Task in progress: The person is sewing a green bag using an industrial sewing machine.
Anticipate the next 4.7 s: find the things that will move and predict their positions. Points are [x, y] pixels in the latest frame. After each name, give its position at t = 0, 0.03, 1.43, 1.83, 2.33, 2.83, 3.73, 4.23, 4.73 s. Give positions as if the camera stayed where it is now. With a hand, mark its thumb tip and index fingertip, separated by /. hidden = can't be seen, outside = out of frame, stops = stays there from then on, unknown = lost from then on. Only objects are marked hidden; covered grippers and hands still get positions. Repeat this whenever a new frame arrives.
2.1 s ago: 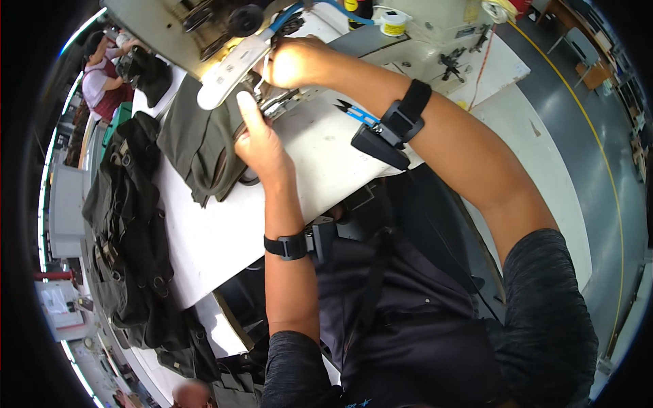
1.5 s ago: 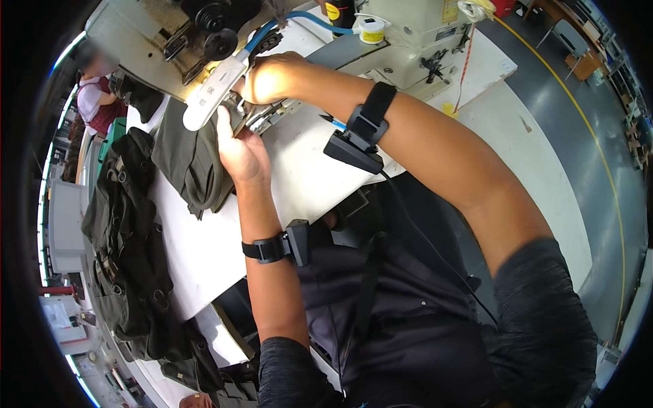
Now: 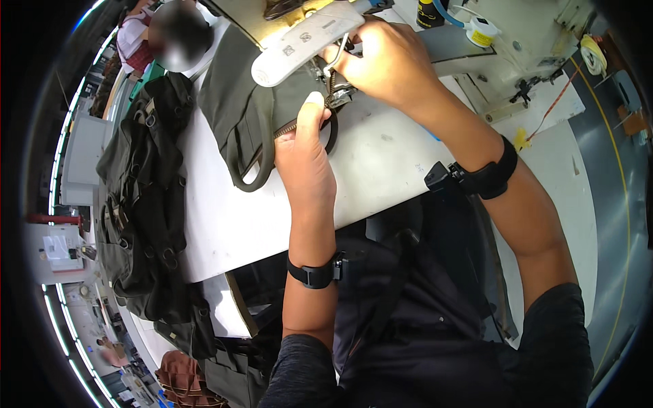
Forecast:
left hand: [312, 97]/[321, 101] [313, 98]/[321, 102] [314, 83]/[326, 59] [269, 76]/[302, 42] [273, 73]/[306, 43] [283, 67]/[314, 40] [300, 83]/[312, 63] [315, 89]/[328, 72] [321, 96]/[332, 107]
right hand: [328, 49]/[346, 48] [329, 50]/[346, 47] [338, 40]/[335, 45] [351, 54]/[352, 42] [368, 54]/[354, 37] [370, 57]/[364, 46] [370, 40]/[365, 39] [326, 39]/[337, 40] [336, 44]/[356, 40]

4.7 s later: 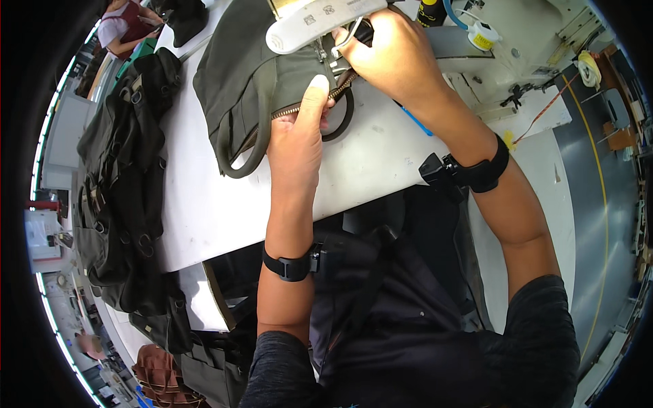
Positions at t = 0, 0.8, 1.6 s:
olive green canvas bag with zipper and loop handles: [252, 87] [258, 88] [282, 81]
left hand: [321, 79]/[329, 93] [345, 124]/[345, 138] [271, 85]/[262, 88]

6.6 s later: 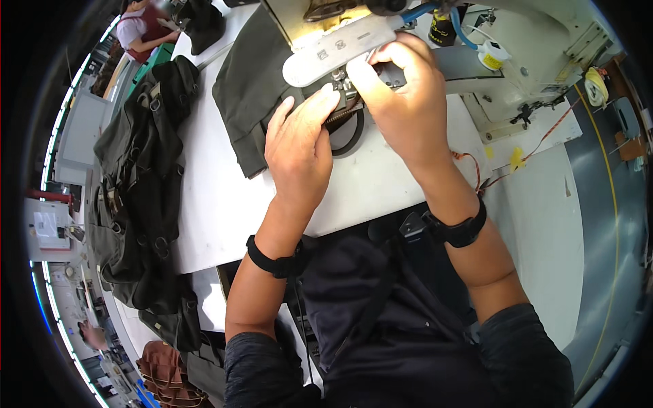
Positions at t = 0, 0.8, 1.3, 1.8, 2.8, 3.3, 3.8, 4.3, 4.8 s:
olive green canvas bag with zipper and loop handles: [260, 97] [267, 98] [258, 93] [275, 102] [259, 98] [256, 93] [258, 95] [254, 95] [255, 89]
left hand: [314, 122]/[333, 99] [311, 130]/[336, 97] [309, 126]/[334, 94] [320, 118]/[334, 98] [323, 111]/[336, 98] [327, 110]/[339, 98] [325, 112]/[334, 97] [325, 117]/[338, 99] [321, 112]/[334, 97]
right hand: [354, 73]/[374, 72] [350, 105]/[343, 120] [350, 96]/[344, 113] [356, 97]/[343, 112] [354, 92]/[342, 106] [356, 89]/[346, 106] [363, 67]/[363, 73] [355, 70]/[355, 82] [354, 71]/[357, 81]

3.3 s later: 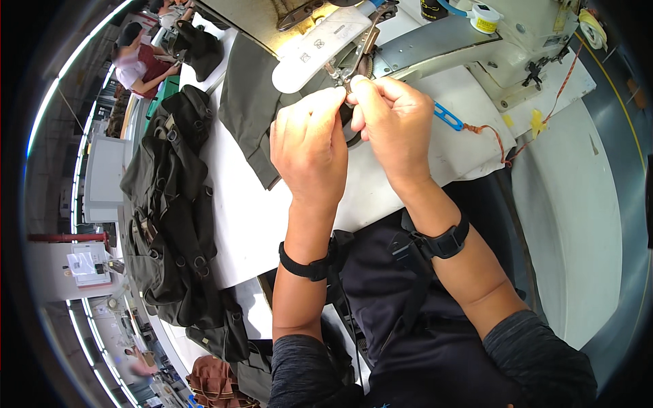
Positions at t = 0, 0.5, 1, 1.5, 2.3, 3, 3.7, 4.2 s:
olive green canvas bag with zipper and loop handles: [260, 107] [263, 108] [259, 108] [259, 104] [261, 104] [291, 155] [310, 198] [331, 196]
left hand: [334, 108]/[341, 94] [332, 111]/[336, 95] [333, 115]/[340, 96] [328, 112]/[336, 94] [311, 76]/[316, 57] [310, 83]/[304, 72] [326, 97]/[322, 94] [322, 92]/[333, 86]
right hand: [356, 82]/[350, 101] [356, 59]/[359, 65] [350, 64]/[353, 75] [349, 65]/[356, 74] [350, 63]/[354, 75] [352, 62]/[367, 80] [355, 72]/[361, 81] [369, 74]/[373, 85]

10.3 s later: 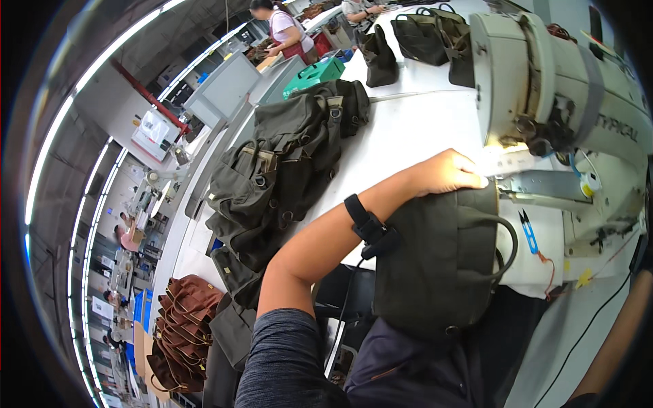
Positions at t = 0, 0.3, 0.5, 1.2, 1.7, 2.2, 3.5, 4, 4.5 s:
olive green canvas bag with zipper and loop handles: [437, 255] [440, 258] [440, 258] [443, 254] [443, 255] [444, 255] [462, 239] [438, 232] [434, 230]
left hand: [482, 185]/[478, 187] [480, 190]/[476, 178] [479, 186]/[474, 180] [471, 181]/[472, 168] [471, 190]/[472, 172] [472, 190]/[474, 172] [501, 158]/[496, 145] [478, 311]/[483, 286] [461, 298]/[467, 289]

